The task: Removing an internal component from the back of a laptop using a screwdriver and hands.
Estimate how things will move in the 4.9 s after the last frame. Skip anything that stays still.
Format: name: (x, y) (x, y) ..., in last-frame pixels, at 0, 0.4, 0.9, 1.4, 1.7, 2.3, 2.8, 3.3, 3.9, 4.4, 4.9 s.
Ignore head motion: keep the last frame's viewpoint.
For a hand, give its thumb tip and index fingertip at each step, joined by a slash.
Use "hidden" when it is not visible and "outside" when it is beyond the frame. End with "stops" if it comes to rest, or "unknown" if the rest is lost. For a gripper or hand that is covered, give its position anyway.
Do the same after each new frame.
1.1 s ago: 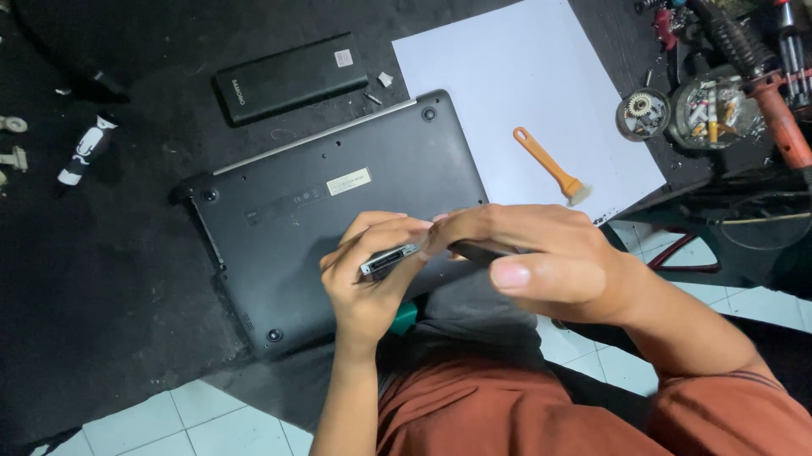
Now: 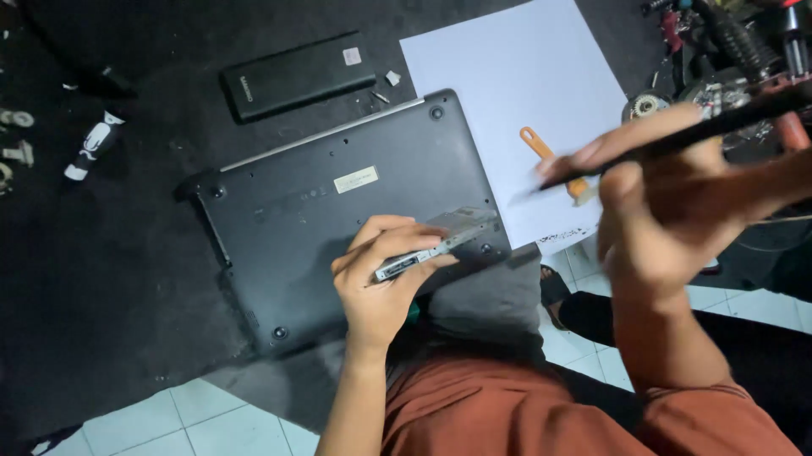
silver optical disc drive: (435, 243) (456, 276) (464, 286) (459, 285) (455, 286) (355, 229) (343, 212) (353, 213) (355, 198) (387, 228) (365, 232)
black precision screwdriver: (666, 143) (618, 96) (617, 98) (608, 96) (594, 94) (519, 114) stops
small orange brush: (554, 165) (554, 165) (554, 165) (554, 165) (554, 165) (529, 147) (544, 208) (469, 218) (456, 243) (425, 227) (433, 308)
left hand: (454, 251)/(435, 237) (460, 298)/(456, 300) (463, 311)/(465, 321) (455, 300)/(460, 314) (460, 307)/(454, 308) (304, 225)/(326, 192) (312, 234)/(323, 200) (330, 223)/(335, 205) (355, 247)/(311, 199) (341, 233)/(338, 198) (384, 241)/(359, 247)
right hand: (593, 159)/(771, 103) (578, 106)/(716, 42) (577, 105)/(706, 42) (568, 106)/(695, 42) (562, 105)/(675, 34) (528, 178)/(554, 177) (545, 215)/(555, 219) (469, 227)/(471, 239) (458, 225)/(460, 226) (418, 216)/(431, 232) (421, 293)/(432, 307)

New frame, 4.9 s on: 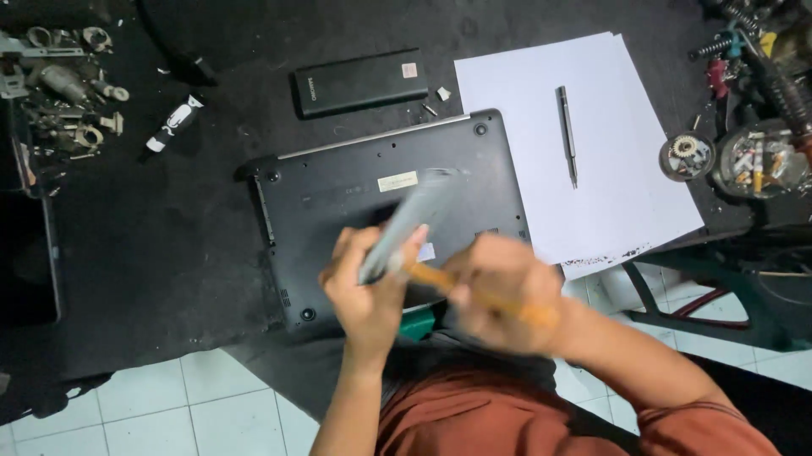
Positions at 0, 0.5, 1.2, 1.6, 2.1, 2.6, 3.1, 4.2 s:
silver optical disc drive: (406, 225) (416, 230) (364, 204) (378, 210) (456, 233) (458, 235) (463, 228) (456, 223)
black precision screwdriver: (567, 136) (567, 136) (567, 136) (567, 136) (559, 123) (613, 73) (630, 174) (559, 254)
small orange brush: (472, 290) (540, 230) (560, 160) (558, 144) stops
left hand: (422, 236)/(399, 239) (432, 246)/(409, 251) (340, 242)/(318, 203) (399, 253)/(344, 223) (401, 258)/(447, 244) (448, 257)/(449, 243) (454, 258)/(453, 242) (448, 250)/(454, 236)
right hand: (456, 283)/(462, 302) (508, 216)/(516, 233) (550, 143)/(566, 136) (583, 126)/(603, 129) (551, 113)/(569, 125) (619, 44)/(619, 46) (619, 220)/(598, 231) (479, 255)/(502, 252)

